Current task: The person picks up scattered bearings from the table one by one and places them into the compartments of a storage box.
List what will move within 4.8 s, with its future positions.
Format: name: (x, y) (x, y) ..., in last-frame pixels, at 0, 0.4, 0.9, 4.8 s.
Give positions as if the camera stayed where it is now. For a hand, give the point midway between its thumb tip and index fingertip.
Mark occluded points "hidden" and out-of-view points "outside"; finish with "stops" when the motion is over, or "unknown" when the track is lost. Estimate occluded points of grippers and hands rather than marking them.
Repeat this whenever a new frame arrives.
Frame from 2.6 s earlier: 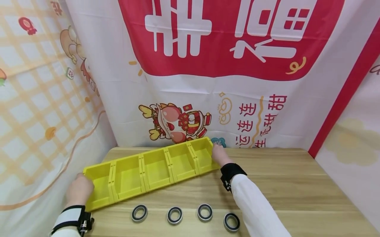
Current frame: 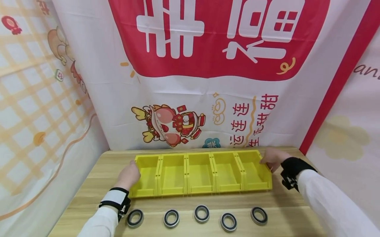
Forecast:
left hand: (131, 167) (132, 165) (194, 156) (252, 173)

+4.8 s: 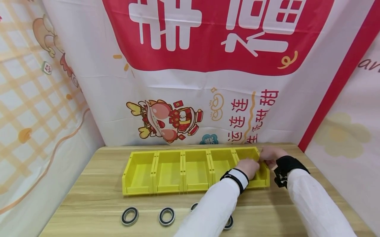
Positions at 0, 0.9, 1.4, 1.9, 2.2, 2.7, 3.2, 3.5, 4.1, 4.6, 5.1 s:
black and silver bearing: (227, 223) (227, 223) (227, 223) (227, 223) (227, 223) (227, 221) (226, 223) (225, 221) (224, 178) (227, 160) hidden
left hand: (250, 171) (253, 162) (250, 191) (239, 228) (235, 229) (229, 228) (225, 231) (226, 227) (224, 185) (226, 163) (224, 165)

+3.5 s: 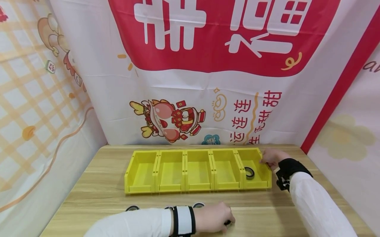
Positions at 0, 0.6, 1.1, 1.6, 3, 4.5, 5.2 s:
black and silver bearing: (227, 221) (226, 178) (229, 161) hidden hidden (223, 170) (223, 170)
black and silver bearing: (199, 207) (199, 207) (199, 207) (199, 207) (199, 207) (199, 207) (202, 216)
left hand: (227, 228) (226, 185) (228, 164) (226, 166) (234, 167) (202, 219) (201, 216)

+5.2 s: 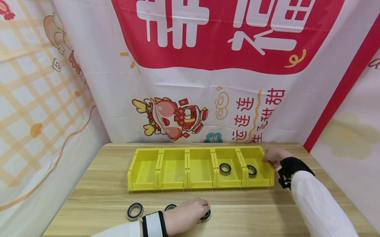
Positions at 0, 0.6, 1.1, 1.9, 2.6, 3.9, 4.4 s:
black and silver bearing: (205, 214) (203, 208) (205, 160) (202, 164) hidden (199, 166) (199, 166)
left hand: (204, 214) (199, 211) (203, 165) (198, 164) (199, 167) (186, 206) (179, 216)

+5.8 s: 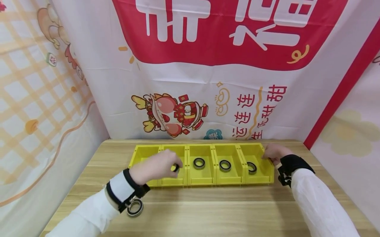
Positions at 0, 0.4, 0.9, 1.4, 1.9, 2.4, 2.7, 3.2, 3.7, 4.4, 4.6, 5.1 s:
black and silver bearing: (175, 168) (177, 156) (177, 161) (177, 164) (177, 165) (173, 165) stops
black and silver bearing: (135, 208) (135, 208) (135, 208) (135, 208) (135, 208) (135, 208) (135, 208) (135, 208) (135, 208) (138, 209) (140, 208) (140, 174)
left hand: (178, 173) (179, 161) (176, 167) (176, 169) (176, 167) (166, 154) (144, 170) (145, 202) (144, 211) (143, 211) (143, 211) (143, 179)

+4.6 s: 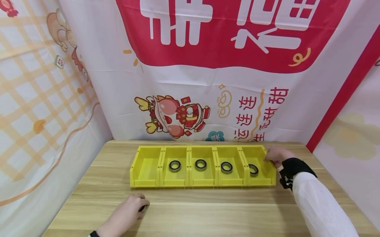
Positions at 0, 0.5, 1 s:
black and silver bearing: (141, 207) (142, 173) hidden
left hand: (144, 210) (145, 178) unknown

